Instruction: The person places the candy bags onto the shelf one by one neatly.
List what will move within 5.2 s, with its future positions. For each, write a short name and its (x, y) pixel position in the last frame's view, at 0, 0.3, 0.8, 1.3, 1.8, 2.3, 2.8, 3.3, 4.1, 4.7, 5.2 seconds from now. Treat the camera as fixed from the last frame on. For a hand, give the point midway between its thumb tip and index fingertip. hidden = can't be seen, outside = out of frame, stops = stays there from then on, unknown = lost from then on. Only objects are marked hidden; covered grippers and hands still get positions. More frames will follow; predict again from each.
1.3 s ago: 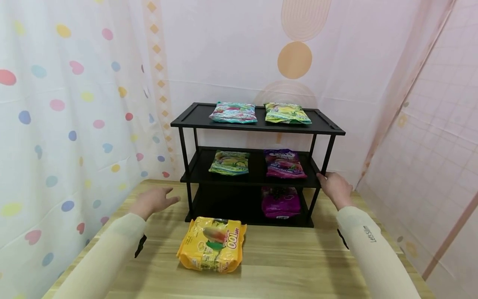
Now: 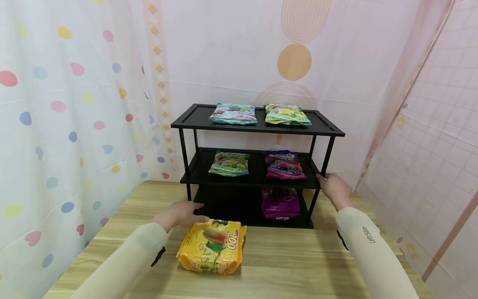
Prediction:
yellow mango candy bag: (213, 247) (213, 247) (212, 247) (213, 247) (213, 248) (214, 249) (214, 250) (216, 251) (219, 249) (224, 242) (226, 235)
left hand: (196, 212) (202, 216) (200, 224) (198, 227) (199, 228) (199, 231) (194, 236) (195, 236) (194, 231) (198, 225) (204, 221)

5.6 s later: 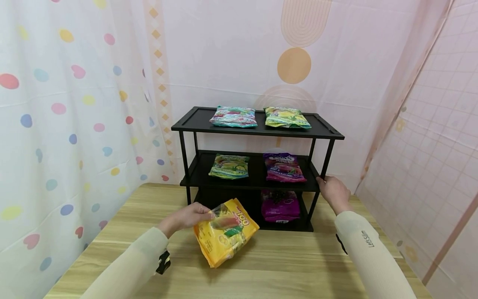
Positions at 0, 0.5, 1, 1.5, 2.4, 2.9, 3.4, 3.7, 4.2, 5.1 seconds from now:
yellow mango candy bag: (226, 231) (225, 224) (224, 215) (221, 217) (221, 218) (222, 217) (222, 216) (223, 213) (223, 210) (223, 209)
left hand: (203, 219) (201, 216) (202, 213) (192, 219) (206, 214) (212, 232) (211, 228) (211, 224) (211, 218) (209, 226)

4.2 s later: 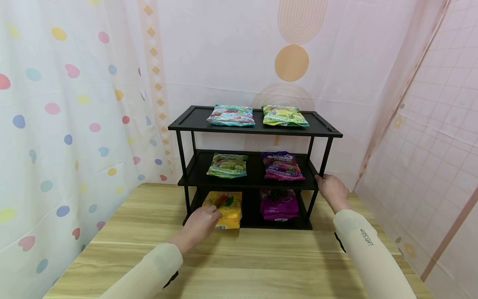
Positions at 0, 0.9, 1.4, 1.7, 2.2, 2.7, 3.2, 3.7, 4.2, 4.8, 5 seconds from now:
yellow mango candy bag: (222, 209) (221, 208) (221, 209) (221, 208) (222, 208) (222, 205) (223, 203) (224, 201) stops
left hand: (210, 218) (208, 225) (210, 225) (210, 224) (212, 223) (214, 222) (215, 221) (216, 224) stops

